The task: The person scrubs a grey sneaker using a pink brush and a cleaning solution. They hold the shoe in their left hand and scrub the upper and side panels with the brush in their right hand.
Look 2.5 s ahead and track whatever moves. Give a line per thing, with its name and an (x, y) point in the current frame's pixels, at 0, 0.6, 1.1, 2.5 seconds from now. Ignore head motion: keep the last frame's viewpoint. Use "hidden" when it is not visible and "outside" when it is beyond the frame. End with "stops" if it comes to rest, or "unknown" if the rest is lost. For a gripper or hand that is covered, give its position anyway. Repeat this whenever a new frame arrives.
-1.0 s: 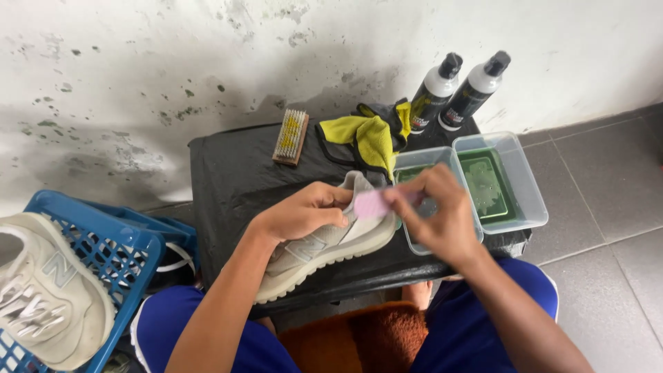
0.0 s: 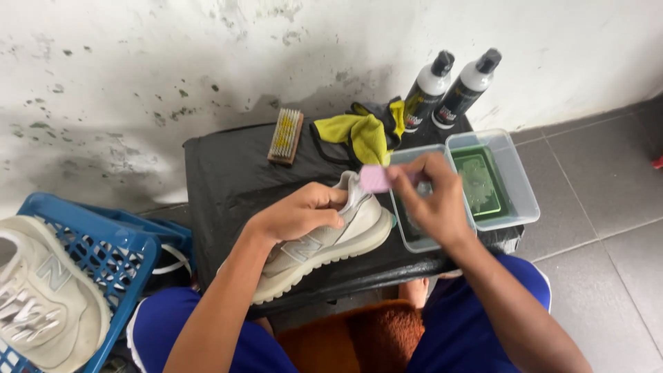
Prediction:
pink brush: (383, 178) (377, 190) (379, 186) (380, 191)

